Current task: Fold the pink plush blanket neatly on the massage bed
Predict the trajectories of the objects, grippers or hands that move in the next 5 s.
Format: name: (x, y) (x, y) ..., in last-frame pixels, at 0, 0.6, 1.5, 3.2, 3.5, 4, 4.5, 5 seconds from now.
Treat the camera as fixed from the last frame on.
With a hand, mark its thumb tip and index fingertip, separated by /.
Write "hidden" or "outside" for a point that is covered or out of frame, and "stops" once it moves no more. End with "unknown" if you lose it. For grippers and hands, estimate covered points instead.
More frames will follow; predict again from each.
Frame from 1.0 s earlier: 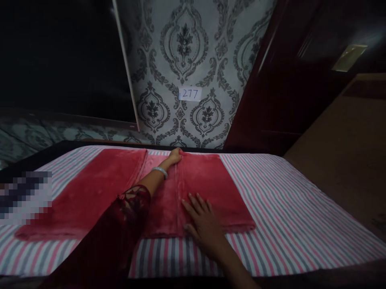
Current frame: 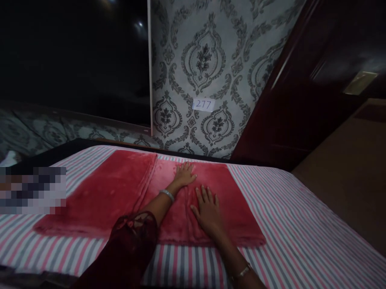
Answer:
pink plush blanket: (172, 205) (167, 196) (166, 193) (163, 200) (170, 199) stops
left hand: (196, 175)/(192, 165) (195, 180)/(192, 171) (199, 171)/(198, 161) (143, 175)/(147, 171) (155, 187)/(160, 182) (164, 182)/(164, 180) (166, 163)/(165, 157) (171, 165)/(170, 159)
right hand: (192, 204)/(196, 189) (182, 222)/(191, 200) (194, 208)/(193, 196) unknown

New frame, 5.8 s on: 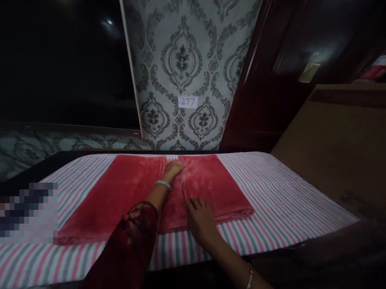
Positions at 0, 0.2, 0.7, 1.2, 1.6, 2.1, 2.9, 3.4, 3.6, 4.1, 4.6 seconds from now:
pink plush blanket: (169, 194) (171, 192) (168, 194) (184, 193) (177, 195) (173, 195) (172, 196) stops
left hand: (185, 164)/(179, 168) (183, 164)/(179, 164) (190, 165)/(186, 157) (194, 174)/(189, 165) (168, 182)/(162, 173) (166, 195)/(160, 183) (164, 222)/(163, 199) (160, 219)/(164, 206) (157, 217)/(163, 210) (82, 206)/(83, 203) (82, 219)/(74, 206)
right hand: (192, 215)/(185, 200) (194, 209)/(183, 197) (178, 212)/(180, 192) (182, 218)/(182, 200) (184, 220)/(183, 203) (169, 180)/(168, 172) (150, 177)/(152, 168) (149, 177)/(152, 168) (152, 183)/(154, 172) (145, 201)/(151, 182) (147, 200)/(151, 183)

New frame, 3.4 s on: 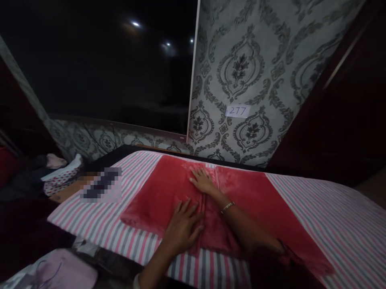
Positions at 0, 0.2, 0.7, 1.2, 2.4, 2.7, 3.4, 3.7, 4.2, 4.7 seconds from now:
pink plush blanket: (210, 205) (210, 204) (210, 205) (210, 206) (211, 210) (210, 206) (206, 205) (216, 207) (250, 201) (255, 197)
left hand: (201, 226)/(205, 215) (200, 223)/(205, 218) (140, 191)/(139, 188) (141, 203)/(134, 189) (137, 212)/(125, 203) (139, 210)/(122, 204) (149, 211)/(131, 203) (177, 210)/(175, 203) (281, 252)/(285, 229) (241, 234)/(253, 219)
right hand: (190, 179)/(192, 170) (192, 186)/(194, 175) (186, 203)/(191, 185) (188, 202)/(191, 185) (187, 189)/(188, 179) (168, 172)/(170, 163) (151, 174)/(154, 159) (186, 152)/(185, 138) (287, 191)/(277, 188) (287, 192)/(285, 184)

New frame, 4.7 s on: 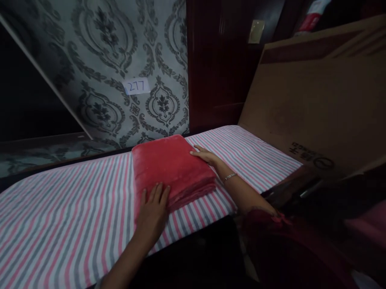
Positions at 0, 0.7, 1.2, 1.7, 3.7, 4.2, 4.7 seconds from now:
pink plush blanket: (169, 169) (168, 172) (165, 174) (144, 200) (122, 166) (136, 200) (136, 200)
left hand: (159, 206)/(168, 188) (150, 217)/(145, 197) (151, 210)/(134, 196) (93, 238)/(102, 235) unknown
right hand: (189, 153)/(193, 146) (200, 164)/(204, 158) (200, 172)/(201, 163) (173, 219)/(182, 189) (186, 149)/(185, 136) (190, 192)/(189, 185) (192, 200)/(193, 200)

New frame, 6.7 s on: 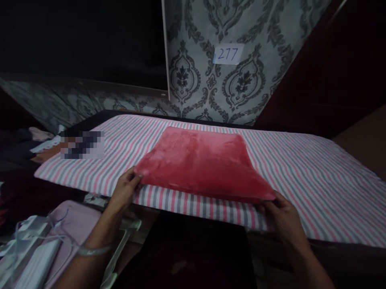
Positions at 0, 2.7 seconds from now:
left hand: (148, 174)/(146, 174) (169, 131)/(167, 135)
right hand: (255, 196)/(258, 195) (236, 137)/(236, 143)

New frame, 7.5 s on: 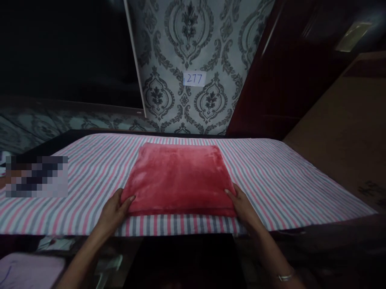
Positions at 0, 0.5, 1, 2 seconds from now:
right hand: (222, 186)/(220, 180) (230, 192)/(231, 181) (228, 197)/(230, 184) (193, 154)/(195, 150)

